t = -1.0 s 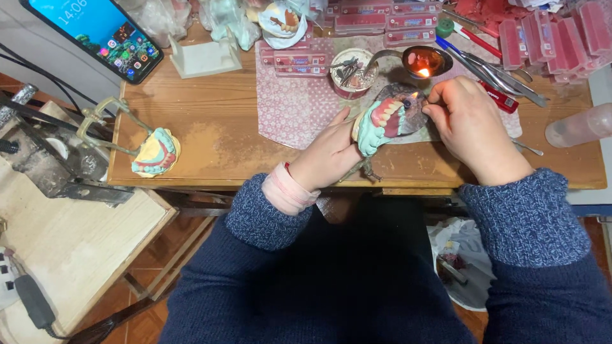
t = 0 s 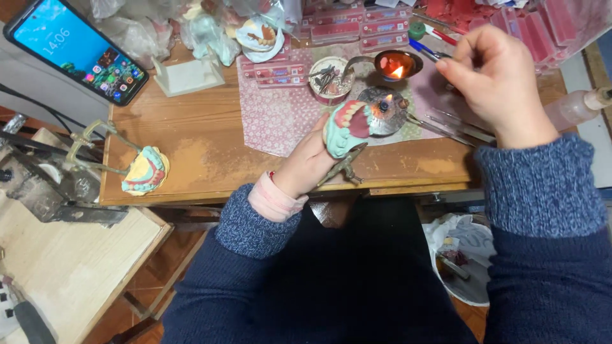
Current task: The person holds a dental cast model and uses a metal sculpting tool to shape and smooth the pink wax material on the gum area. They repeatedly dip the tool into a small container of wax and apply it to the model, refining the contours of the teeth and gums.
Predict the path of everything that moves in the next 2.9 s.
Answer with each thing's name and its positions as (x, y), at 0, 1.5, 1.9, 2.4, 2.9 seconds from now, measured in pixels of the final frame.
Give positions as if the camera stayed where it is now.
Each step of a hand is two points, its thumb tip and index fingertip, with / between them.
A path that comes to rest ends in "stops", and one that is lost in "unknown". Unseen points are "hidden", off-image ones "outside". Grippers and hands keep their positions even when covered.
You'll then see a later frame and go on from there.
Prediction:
teal dental cast with pink wax on a metal articulator arm: (348, 128) (255, 157) (237, 147) (209, 121) (185, 111)
left hand: (351, 141)/(359, 109) (269, 179)/(268, 135) (243, 166)/(238, 139) (181, 199)/(159, 195) (169, 179)/(127, 172)
right hand: (443, 66)/(464, 71) (300, 203)/(311, 178) (277, 185)/(285, 171) (252, 130)/(260, 126) (230, 129)/(236, 120)

